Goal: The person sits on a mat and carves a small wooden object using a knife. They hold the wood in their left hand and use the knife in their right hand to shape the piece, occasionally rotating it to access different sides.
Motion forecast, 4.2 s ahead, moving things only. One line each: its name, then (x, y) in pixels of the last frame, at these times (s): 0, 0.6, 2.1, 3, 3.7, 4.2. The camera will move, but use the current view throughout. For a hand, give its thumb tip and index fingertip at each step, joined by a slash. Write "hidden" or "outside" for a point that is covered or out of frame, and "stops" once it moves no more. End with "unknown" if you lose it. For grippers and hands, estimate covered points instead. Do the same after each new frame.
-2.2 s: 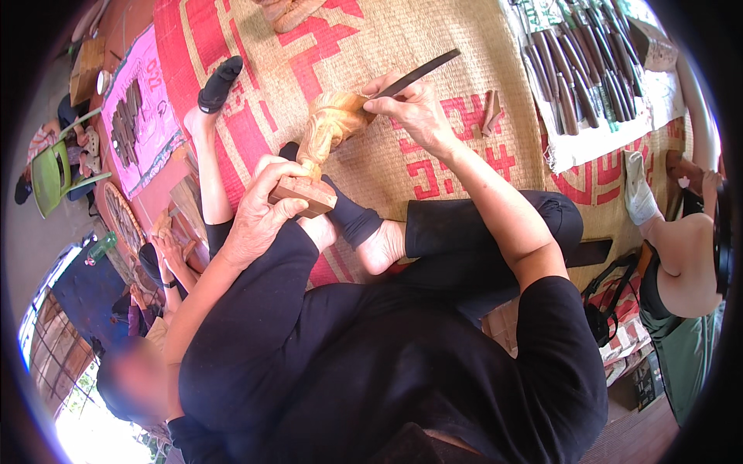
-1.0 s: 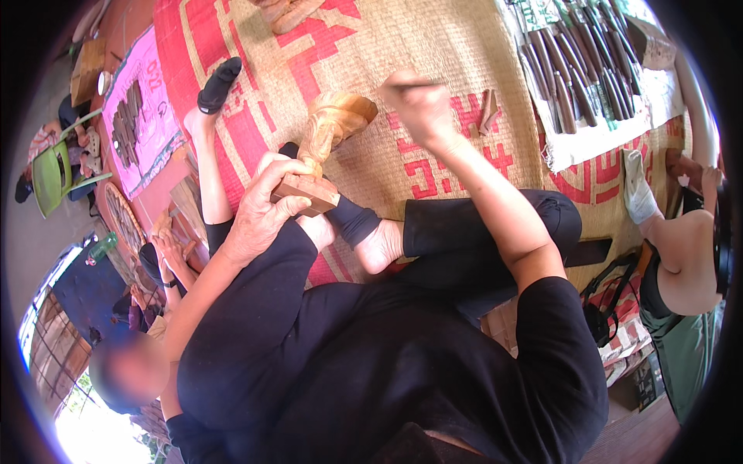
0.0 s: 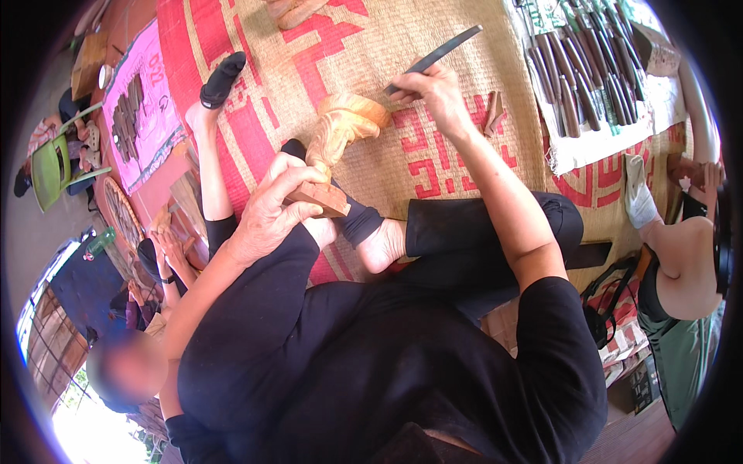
carved wooden figurine: (329, 147) (334, 152) (347, 163) stops
flat steel carving knife: (433, 58) (422, 61) (403, 71) (398, 76) (404, 68) (410, 64)
left hand: (323, 212)/(321, 181) (325, 217)/(329, 186) (330, 231)/(347, 204) stops
right hand: (392, 83)/(386, 83) (388, 87)/(383, 85) (378, 96)/(374, 96) (373, 104)/(367, 101) (379, 95)/(376, 96) (386, 91)/(384, 91)

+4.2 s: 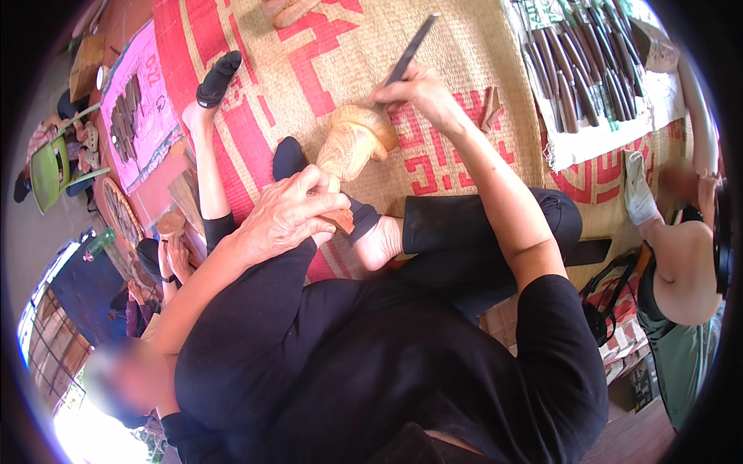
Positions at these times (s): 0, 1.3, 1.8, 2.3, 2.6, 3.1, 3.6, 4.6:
carved wooden figurine: (344, 158) (336, 150) (334, 148) (341, 132) (356, 145) (351, 146) (348, 149) (351, 160)
flat steel carving knife: (406, 60) (415, 56) (405, 64) (424, 48) (401, 55) (423, 49) (428, 44) (443, 60)
left hand: (326, 229)/(344, 203) (327, 213)/(336, 183) (326, 212)/(334, 180) (304, 195)/(305, 167) (320, 197)/(318, 168) (316, 193)/(312, 164) (321, 208)/(320, 180) (322, 217)/(324, 189)
right hand: (382, 88)/(380, 87) (386, 83)/(383, 82) (383, 84)/(377, 83) (387, 71)/(385, 72) (375, 87)/(375, 85) (393, 76)/(392, 80) (397, 73)/(397, 74) (408, 86)/(407, 87)

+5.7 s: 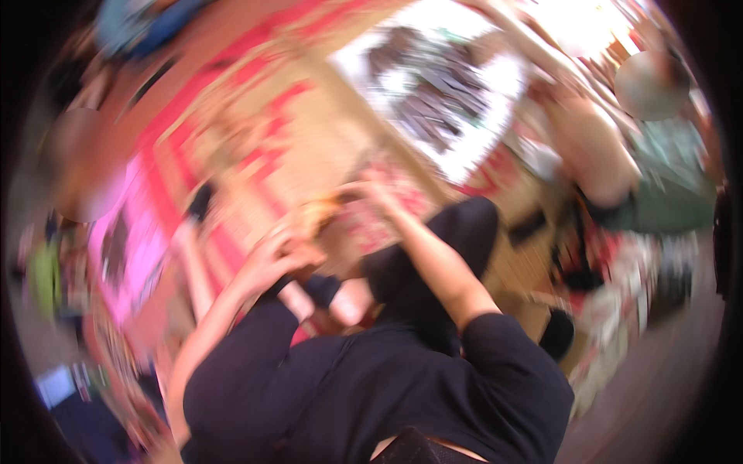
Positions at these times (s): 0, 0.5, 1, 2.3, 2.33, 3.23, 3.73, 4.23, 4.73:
carved wooden figurine: (309, 227) (314, 227) (308, 227) (310, 210) (311, 209) (320, 210) stops
flat steel carving knife: hidden (384, 159) (387, 160) (374, 172) (377, 171) (374, 174) (372, 170) (364, 168) (368, 165)
left hand: (300, 258)/(302, 241) (323, 240)/(323, 221) (311, 233)/(315, 218) (305, 228)/(307, 204) (304, 228)/(306, 204) (295, 232)/(300, 211) (301, 236)/(307, 214) (303, 248)/(312, 220) (303, 249)/(312, 221)
right hand: (342, 189)/(341, 188) (370, 169)/(367, 166) (375, 170)/(375, 168) (355, 185)/(355, 186) (357, 183)/(357, 184) (350, 184)/(351, 188) (349, 182)/(352, 185) stops

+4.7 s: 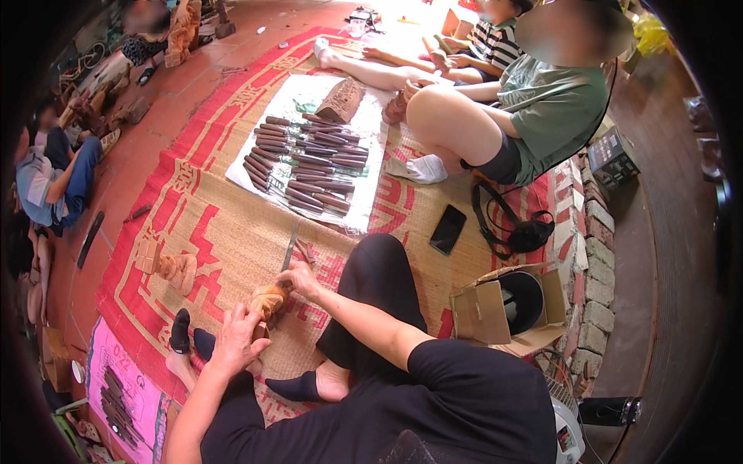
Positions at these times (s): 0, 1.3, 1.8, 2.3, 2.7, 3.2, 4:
left hand: (267, 347)/(261, 321) (272, 348)/(267, 323) (276, 345)/(271, 319) (278, 341)/(276, 317) (275, 346)/(271, 320) (272, 345)/(267, 319) (267, 345)/(265, 317)

